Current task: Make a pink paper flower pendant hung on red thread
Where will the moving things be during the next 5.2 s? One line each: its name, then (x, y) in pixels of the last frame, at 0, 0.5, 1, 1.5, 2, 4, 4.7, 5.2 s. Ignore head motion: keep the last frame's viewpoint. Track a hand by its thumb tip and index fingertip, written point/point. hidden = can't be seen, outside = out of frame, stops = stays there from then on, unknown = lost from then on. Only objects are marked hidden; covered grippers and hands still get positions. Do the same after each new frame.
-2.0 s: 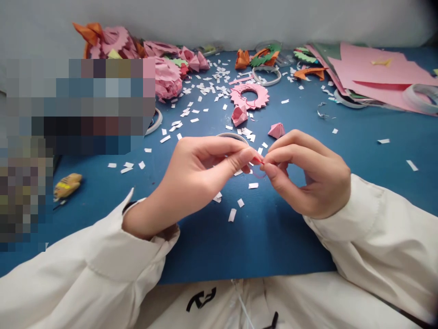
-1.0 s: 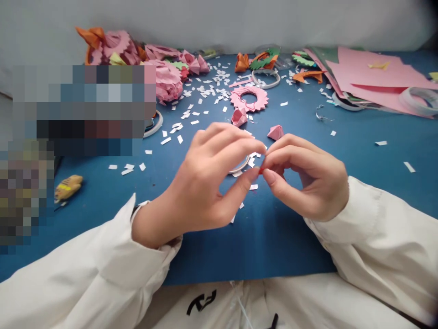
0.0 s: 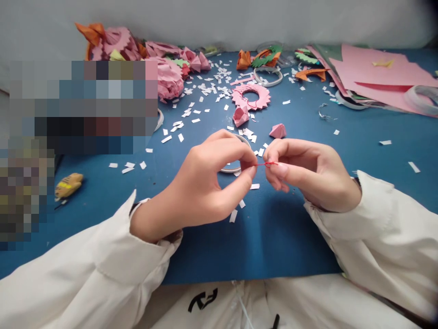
short red thread: (266, 164) (269, 164) (266, 158) (265, 162) (261, 158) (244, 178) (261, 162) (260, 163)
left hand: (250, 172)/(258, 177) (261, 176)/(270, 178) (262, 172)/(266, 174) (261, 172)/(265, 172) (257, 168)/(261, 170) outside/(35, 183) (254, 173)/(258, 188) (262, 164)/(260, 186)
right hand: (268, 165)/(272, 170) (266, 167)/(268, 172) (265, 161)/(266, 171) (262, 161)/(264, 171) (271, 166)/(263, 163) (263, 170)/(256, 171) (269, 166)/(263, 167) (268, 170)/(263, 166)

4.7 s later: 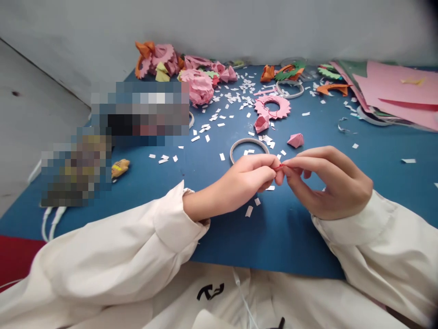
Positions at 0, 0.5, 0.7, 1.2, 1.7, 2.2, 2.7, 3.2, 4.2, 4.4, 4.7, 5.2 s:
left hand: (274, 174)/(278, 186) (283, 166)/(280, 185) (282, 166)/(283, 185) (283, 170)/(280, 187) (282, 170)/(280, 187) (281, 169)/(278, 187) (284, 170)/(285, 178) (282, 168)/(282, 174) (279, 163)/(279, 173) (278, 164)/(279, 175) (279, 163)/(276, 177) (280, 162)/(279, 171)
right hand: (288, 170)/(283, 169) (286, 174)/(284, 168) (288, 173)/(284, 170) (292, 170)/(280, 159) (287, 174)/(283, 169) (287, 172)/(286, 169) (290, 171)/(286, 168) (292, 165)/(285, 166) (285, 166)/(279, 167) (283, 168)/(279, 167) stops

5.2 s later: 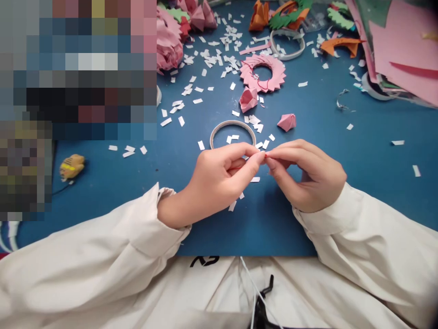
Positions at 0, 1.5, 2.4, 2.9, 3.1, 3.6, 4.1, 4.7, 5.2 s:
short red thread: (266, 156) (264, 158) (264, 162) (262, 164) (261, 163) (263, 163) (265, 165) (260, 161) (259, 165)
left hand: (265, 159)/(264, 166) (261, 166)/(263, 165) (257, 167)/(256, 178) (258, 167)/(255, 178) (258, 167)/(257, 178) (259, 167)/(261, 173) (260, 167)/(264, 171) (255, 159)/(258, 171) (256, 167)/(254, 179)
right hand: (270, 163)/(265, 160) (272, 163)/(264, 165) (268, 167)/(263, 171) (268, 168)/(262, 170) (268, 167)/(261, 171) (270, 165)/(263, 168) (274, 168)/(266, 171) (266, 163)/(260, 166) (263, 170)/(256, 165)

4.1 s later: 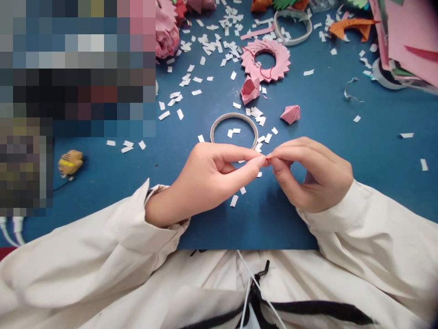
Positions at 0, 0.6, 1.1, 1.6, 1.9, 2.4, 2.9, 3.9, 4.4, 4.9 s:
short red thread: (268, 160) (263, 156) (261, 160) (261, 163) (261, 162) (261, 160) (260, 163) (267, 153) (257, 172) (258, 172)
left hand: (263, 162)/(267, 167) (257, 154)/(261, 167) (259, 162)/(256, 175) (259, 162)/(255, 176) (260, 159)/(255, 174) (263, 164)/(259, 175) (262, 164)/(237, 181) (256, 163)/(271, 166) (259, 165)/(251, 183) (262, 165)/(250, 190)
right hand: (277, 163)/(269, 166) (269, 158)/(263, 161) (266, 165)/(258, 160) (267, 166)/(263, 169) (271, 164)/(268, 169) (263, 169)/(259, 166) (268, 166)/(263, 170) (261, 187)/(269, 192) (265, 172)/(257, 161) (273, 164)/(267, 145)

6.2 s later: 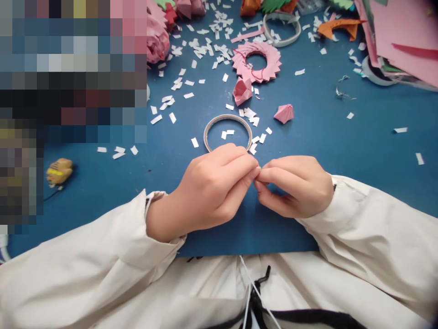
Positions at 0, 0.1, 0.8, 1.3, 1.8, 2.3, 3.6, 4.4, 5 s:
short red thread: (258, 175) (258, 177) (261, 166) (262, 164) (266, 173) (260, 162) (250, 169) (259, 151) (251, 160)
left hand: (249, 174)/(252, 183) (250, 176)/(253, 184) (257, 177)/(255, 192) (262, 175)/(254, 197) (266, 178)/(261, 199) (256, 160)/(258, 178) (256, 157)/(250, 174) (260, 159)/(255, 180) (254, 157)/(250, 176)
right hand: (258, 180)/(261, 188) (257, 183)/(261, 189) (268, 163)/(262, 169) (268, 164)/(264, 167) (268, 180)/(264, 175) (269, 169)/(268, 177) (260, 173)/(251, 172) (256, 175)/(247, 166) (258, 175)/(252, 176)

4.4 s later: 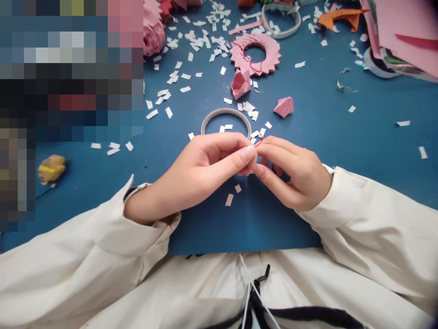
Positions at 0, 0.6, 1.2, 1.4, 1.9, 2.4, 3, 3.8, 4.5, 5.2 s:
short red thread: (259, 143) (250, 153) (251, 157) (252, 151) (259, 170) (260, 170) (252, 159) (251, 157) (252, 152) (254, 152)
left hand: (260, 151)/(254, 173) (254, 150)/(249, 170) (250, 145)/(247, 166) (248, 146)/(243, 166) (250, 178)/(239, 190) (256, 180)/(247, 199) (252, 168)/(258, 189) (249, 148)/(252, 173) (246, 152)/(247, 173) (253, 147)/(254, 168)
right hand: (256, 169)/(246, 160) (257, 169)/(251, 170) (264, 155)/(261, 154) (268, 152)/(266, 152) (266, 170)/(265, 174) (264, 169)/(266, 168) (264, 167)/(253, 165) (263, 171)/(252, 174) (260, 163)/(249, 155) (267, 158)/(264, 158)

